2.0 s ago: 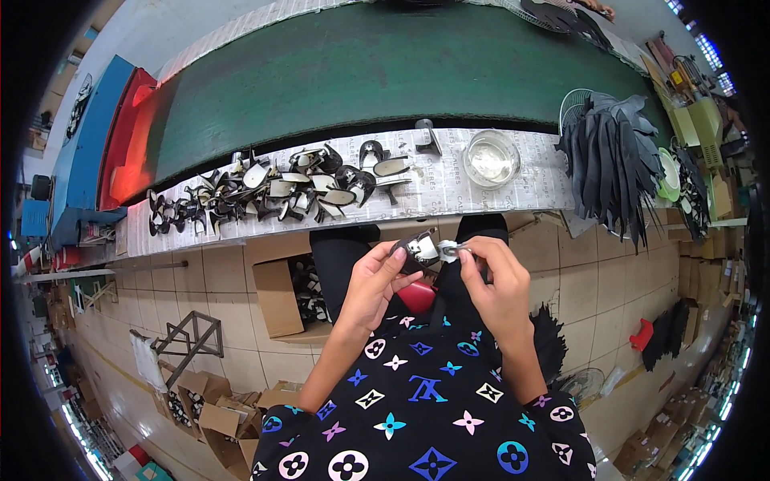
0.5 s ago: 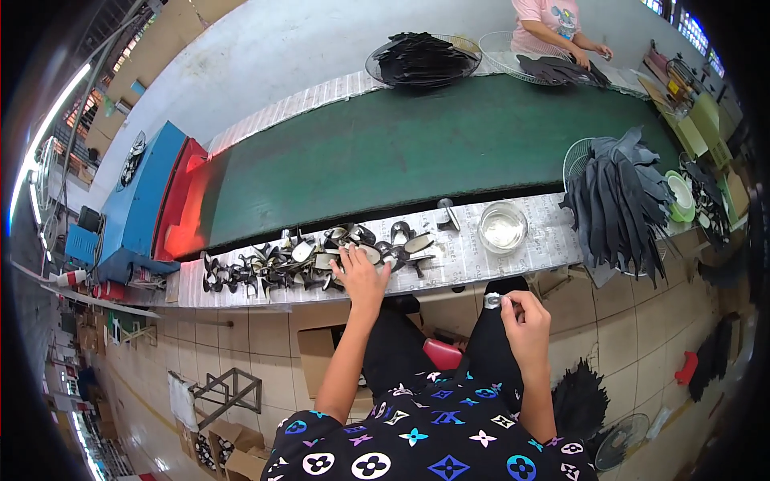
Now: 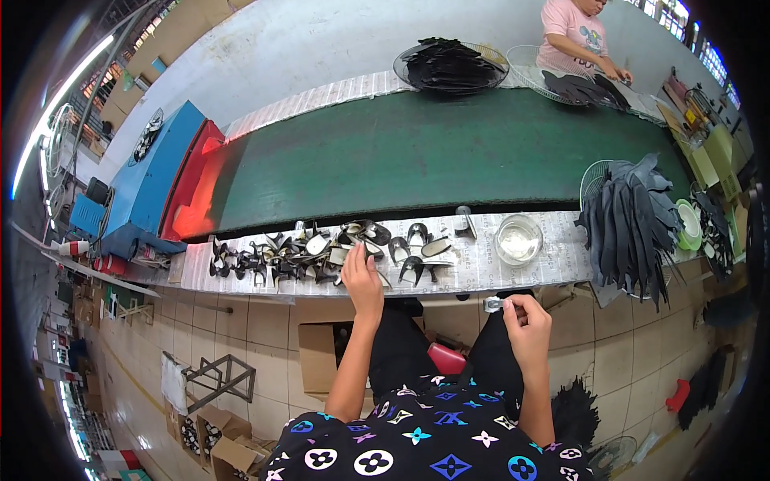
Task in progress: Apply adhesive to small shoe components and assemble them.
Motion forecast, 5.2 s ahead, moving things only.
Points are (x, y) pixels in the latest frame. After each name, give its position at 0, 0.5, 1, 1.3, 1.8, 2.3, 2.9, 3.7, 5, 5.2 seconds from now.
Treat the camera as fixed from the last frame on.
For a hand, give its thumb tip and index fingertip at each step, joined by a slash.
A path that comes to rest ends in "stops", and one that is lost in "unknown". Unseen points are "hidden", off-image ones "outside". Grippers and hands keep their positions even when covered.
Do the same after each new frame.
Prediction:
metal clip applicator with white pad: (494, 304) (462, 302) (467, 311) (467, 311) (479, 310) (468, 311) (479, 305) (480, 312) (469, 315) (466, 315)
black and white shoe heel: (369, 250) (425, 285) (456, 304) stops
left hand: (372, 258)/(362, 248) (408, 296)/(418, 286) (446, 315)/(451, 303) (448, 317)/(452, 305) (448, 320)/(453, 308) (448, 322)/(452, 309) (450, 321)/(453, 309) (447, 321)/(454, 311) (443, 317)/(451, 310) (442, 316)/(449, 311)
right hand: (507, 304)/(510, 303) (478, 308)/(481, 301) (479, 322)/(484, 313) (482, 321)/(485, 314) (496, 314)/(497, 310) (480, 319)/(483, 310) (490, 312)/(496, 306) (493, 318)/(498, 312) (482, 320)/(487, 315) (478, 322)/(485, 315)

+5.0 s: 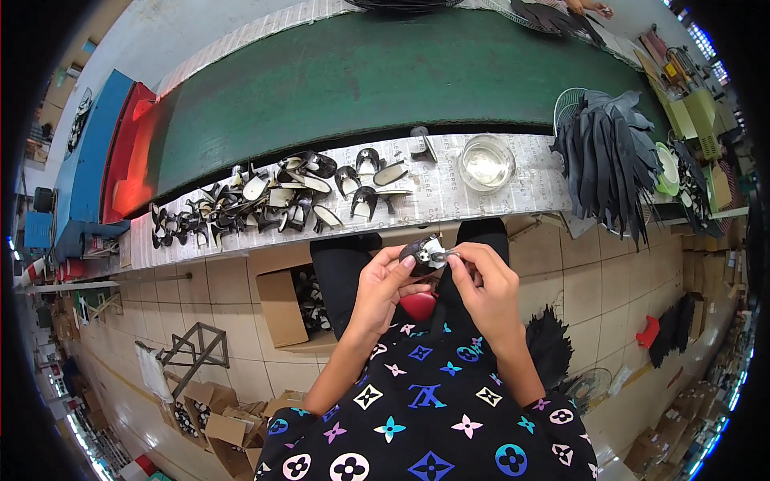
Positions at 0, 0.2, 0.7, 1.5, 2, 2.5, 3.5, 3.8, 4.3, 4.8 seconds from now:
metal clip applicator with white pad: (438, 256) (434, 257) (445, 253) (444, 239) (475, 236) (467, 242) (428, 258) (434, 260) (436, 254) (440, 249)
black and white shoe heel: (420, 255) (418, 254) (419, 254) (293, 281) hidden hidden hidden hidden hidden hidden
black and white shoe heel: (326, 215) (326, 215) (326, 215) (326, 215) (326, 215) (333, 220) (414, 254) (414, 255) (418, 258) (421, 258)
left hand: (407, 258)/(415, 249) (405, 257)/(412, 250) (404, 255)/(412, 249) (295, 292)/(289, 279) (308, 232)/(314, 215) (326, 224)/(332, 216) (404, 263)/(408, 258) (402, 263)/(406, 259) (407, 267)/(411, 261) (411, 267)/(415, 260)
right hand: (454, 262)/(460, 255) (450, 264)/(457, 256) (459, 262)/(466, 254) (460, 240)/(463, 236) (492, 239)/(495, 236) (485, 245)/(484, 239) (443, 264)/(445, 258) (453, 261)/(452, 255) (453, 257)/(455, 252) (454, 256)/(459, 247)

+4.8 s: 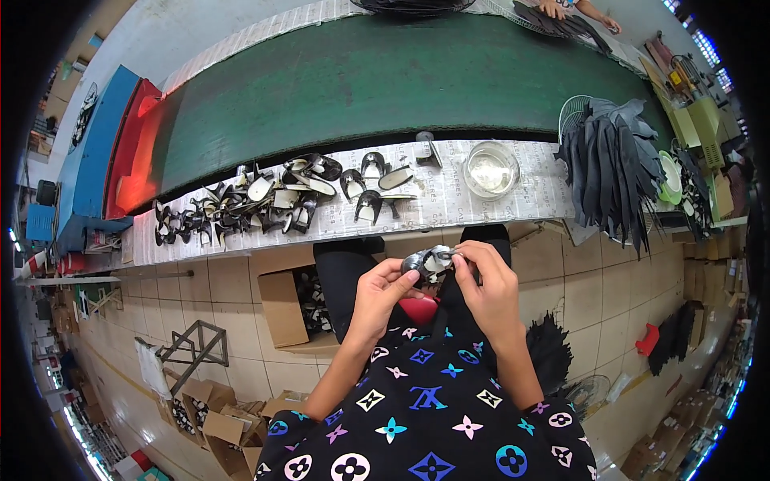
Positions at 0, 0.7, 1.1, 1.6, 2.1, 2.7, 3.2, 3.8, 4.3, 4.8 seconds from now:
metal clip applicator with white pad: (444, 255) (447, 262) (440, 266) (448, 261) (448, 257) (393, 272) (407, 264) (467, 257) (426, 262) (421, 266)
black and white shoe heel: (425, 263) (421, 262) (421, 262) (421, 262) (390, 267) (372, 277) hidden hidden hidden hidden
black and white shoe heel: hidden hidden hidden hidden hidden hidden hidden (285, 218) (383, 253) (409, 259)
left hand: (415, 272)/(418, 265) (403, 265)/(412, 266) (405, 265)/(413, 266) (404, 263)/(413, 263) (368, 271)/(378, 274) (352, 284)/(361, 282) (295, 302)/(285, 297) (292, 223)/(283, 215) (365, 260)/(370, 257) (396, 264)/(400, 260)
right hand: (457, 262)/(463, 254) (465, 263)/(469, 259) (454, 271)/(458, 264) (464, 266)/(467, 260) (466, 261)/(469, 253) (408, 276)/(410, 268) (424, 266)/(427, 259) (484, 260)/(486, 255) (450, 265)/(450, 257) (436, 274)/(440, 265)

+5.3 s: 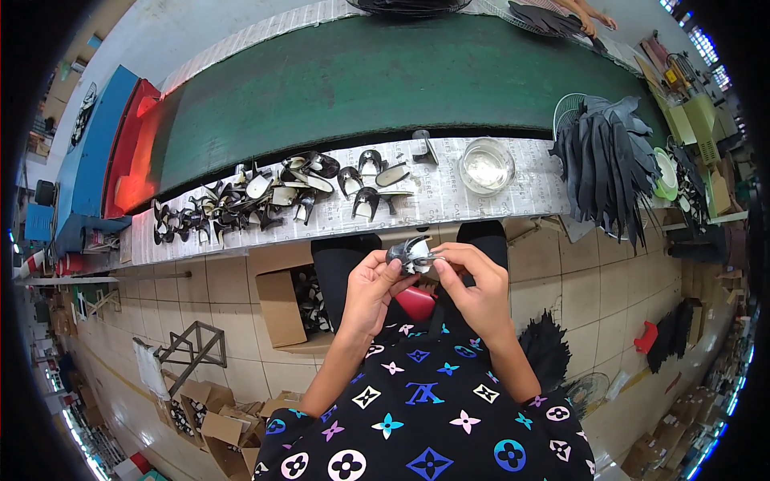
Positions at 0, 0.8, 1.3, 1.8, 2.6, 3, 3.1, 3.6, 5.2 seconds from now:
metal clip applicator with white pad: (422, 260) (423, 257) (430, 248) (441, 252) (423, 264) (440, 255) (431, 262) (449, 249) (431, 252)
black and white shoe heel: (409, 255) (410, 259) (412, 258) (413, 260) (409, 261) (409, 261) (408, 262) (369, 259) hidden
black and white shoe heel: (303, 209) (303, 209) (303, 209) (303, 209) (303, 209) (303, 209) (303, 209) (303, 209) (338, 260)
left hand: (394, 259)/(398, 256) (399, 264)/(401, 263) (400, 264)/(404, 262) (394, 262)/(400, 261) (394, 261)/(399, 262) (389, 259)/(394, 264) (389, 260)/(395, 264) (345, 265)/(354, 263) (328, 255)/(334, 246)
right hand: (439, 265)/(440, 257) (439, 263)/(444, 254) (444, 256)/(449, 247) (460, 253)/(462, 248) (438, 270)/(442, 261) (454, 262)/(459, 255) (449, 264)/(454, 257) (464, 254)/(469, 247) (445, 254)/(449, 249)

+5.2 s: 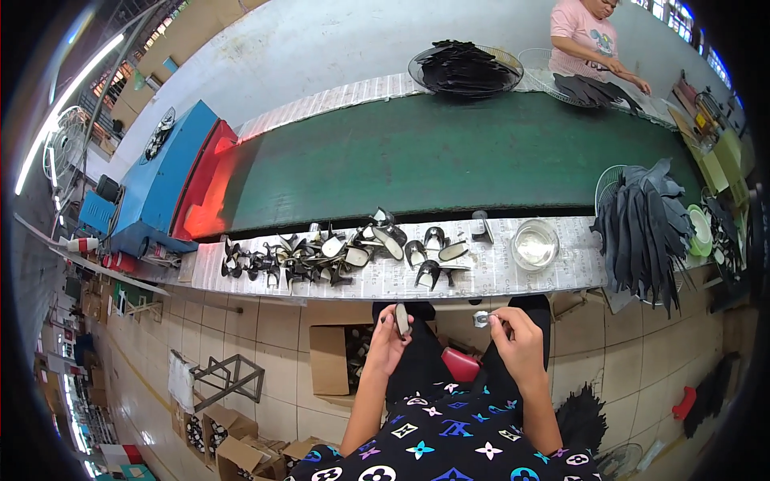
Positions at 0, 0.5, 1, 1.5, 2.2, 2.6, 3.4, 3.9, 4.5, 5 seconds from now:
metal clip applicator with white pad: (482, 319) (491, 318) (516, 317) (520, 321) (507, 325) (503, 328) (496, 319) (488, 327) (480, 327) (492, 324)
black and white shoe heel: (399, 320) (405, 296) hidden hidden hidden (390, 278) (473, 337) (468, 325) stops
black and white shoe heel: (389, 243) (389, 243) (389, 243) (389, 243) (383, 277) stops
left hand: (391, 315)/(397, 308) (388, 286)/(404, 282) (387, 221)/(375, 217) (364, 213)/(357, 204) (387, 285)/(377, 274) (376, 272)/(394, 264) (457, 334)/(471, 334) (458, 333)/(465, 323) stops
right hand: (494, 321)/(498, 317) (502, 320)/(507, 316) (530, 319)/(533, 316) (532, 322)/(535, 320) (524, 324)/(525, 323) (521, 325)/(516, 325) (514, 322)/(511, 318) (504, 333)/(507, 326) (492, 335)/(494, 326) (509, 324)/(507, 320)

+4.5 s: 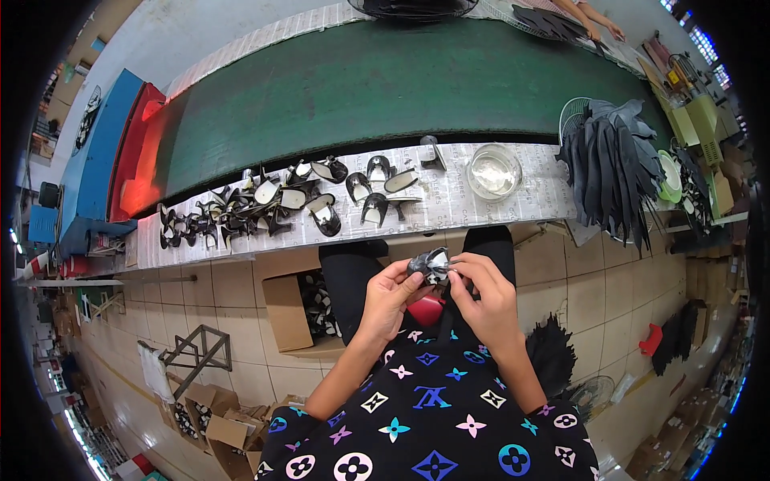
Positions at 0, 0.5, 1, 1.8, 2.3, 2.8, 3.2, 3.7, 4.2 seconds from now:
metal clip applicator with white pad: (439, 268) (452, 264) (443, 262) (460, 253) (444, 266) (438, 267) (456, 258) (451, 258) (458, 248)
black and white shoe heel: (427, 265) (425, 263) (429, 267) (429, 266) (423, 265) (425, 265) (426, 265) (423, 262) (334, 291)
right hand: (454, 277)/(456, 267) (473, 264)/(470, 258) (459, 267)/(460, 259) (474, 259)/(478, 252) (461, 268)/(463, 262) (453, 269)/(455, 264) (471, 262)/(473, 256) (466, 263)/(470, 255) (479, 245)/(469, 242)

